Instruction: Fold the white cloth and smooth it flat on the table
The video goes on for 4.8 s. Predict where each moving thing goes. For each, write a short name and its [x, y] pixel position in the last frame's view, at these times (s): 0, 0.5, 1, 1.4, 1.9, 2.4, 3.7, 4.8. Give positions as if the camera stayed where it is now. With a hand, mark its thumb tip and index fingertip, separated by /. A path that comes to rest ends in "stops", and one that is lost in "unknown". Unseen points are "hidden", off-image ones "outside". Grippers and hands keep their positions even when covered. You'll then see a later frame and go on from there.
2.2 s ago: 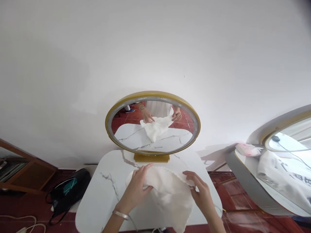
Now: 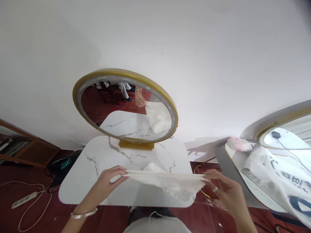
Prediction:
white cloth: [168, 181] [173, 204] [161, 175] [162, 174] [163, 166] [172, 165] [170, 178] [147, 171]
left hand: [127, 178]/[125, 183] [126, 180]/[126, 178] [148, 160]/[150, 155] [157, 153]/[155, 145] [161, 146]/[157, 141] unknown

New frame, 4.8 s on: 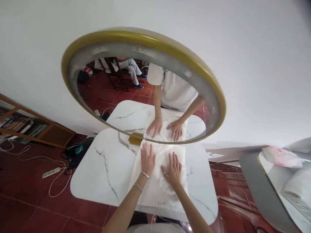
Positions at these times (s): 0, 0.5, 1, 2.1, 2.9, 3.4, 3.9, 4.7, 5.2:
white cloth: [159, 173] [124, 165] [117, 148] [114, 161] [109, 177] [165, 190] [180, 194] [161, 207] [147, 211]
left hand: [153, 153]/[152, 145] [126, 151]/[125, 142] [116, 135]/[115, 129] [113, 148]/[111, 140] [104, 171]/[101, 162] [159, 177]/[159, 164] [163, 163]/[165, 162] [150, 186]/[152, 189] [118, 189]/[121, 188]
right hand: [164, 165]/[171, 154] [130, 158]/[134, 146] [120, 139]/[125, 132] [113, 164]/[115, 150] [108, 187]/[106, 174] [167, 192]/[170, 178] [184, 192]/[184, 183] [160, 191]/[160, 187] [198, 210]/[197, 200]

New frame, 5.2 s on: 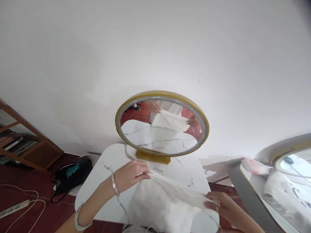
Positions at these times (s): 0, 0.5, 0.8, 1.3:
white cloth: [168, 204] [177, 179] [192, 125] [186, 135]
left hand: [152, 176]/[150, 180] [147, 149]/[147, 153] [186, 94]/[182, 86] [211, 126]/[205, 121]
right hand: [205, 204]/[202, 200] [221, 189]/[216, 182] [232, 124]/[240, 118] [201, 139]/[203, 137]

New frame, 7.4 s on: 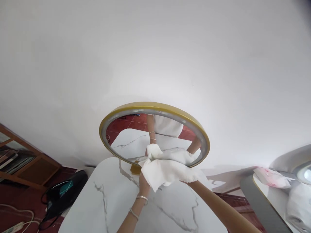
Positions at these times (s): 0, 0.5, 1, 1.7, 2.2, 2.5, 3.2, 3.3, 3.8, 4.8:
white cloth: [168, 172] [181, 152] [210, 165] [175, 198] [173, 205] [175, 209] outside outside outside [190, 225]
left hand: [155, 169]/[153, 163] [160, 148]/[156, 145] [196, 157]/[199, 159] [160, 217]/[164, 212] [150, 213]/[155, 214] [155, 220]/[159, 225] outside outside outside [167, 197]/[167, 194]

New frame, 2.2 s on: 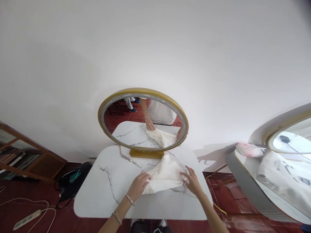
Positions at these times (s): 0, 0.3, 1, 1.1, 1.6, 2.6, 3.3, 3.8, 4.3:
white cloth: [165, 176] [165, 175] [144, 202] [144, 203] [156, 223] [180, 189] [177, 177] [176, 171] [182, 171]
left hand: [146, 182]/[150, 182] [148, 180]/[151, 184] [133, 183]/[138, 187] [122, 185]/[127, 189] [106, 193]/[111, 193] [160, 171]/[161, 169] [169, 162]/[167, 154] unknown
right hand: [186, 180]/[181, 173] [165, 189]/[165, 176] [159, 203]/[156, 204] [162, 209]/[164, 213] outside [196, 184]/[195, 178] [176, 166]/[176, 157] [169, 154]/[167, 150] [181, 150]/[181, 146]

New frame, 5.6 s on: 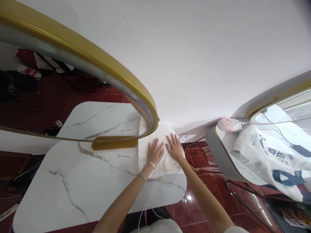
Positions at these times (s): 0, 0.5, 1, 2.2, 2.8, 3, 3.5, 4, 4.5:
white cloth: [160, 152] [154, 186] [145, 182] [90, 170] [64, 192] [56, 213] [78, 174] [57, 210] [111, 189]
left hand: [161, 150]/[163, 143] [157, 205]/[158, 188] [132, 151]/[136, 149] [84, 151]/[79, 143] [52, 176]/[45, 171] [40, 208]/[25, 202] [79, 154]/[81, 145] [41, 204]/[39, 192] [108, 171]/[110, 160]
right hand: [167, 144]/[167, 136] [163, 187]/[167, 175] [162, 162]/[163, 161] [87, 154]/[92, 143] [54, 181]/[55, 168] [44, 218]/[42, 199] [77, 161]/[80, 150] outside/[33, 212] [105, 193]/[108, 175]

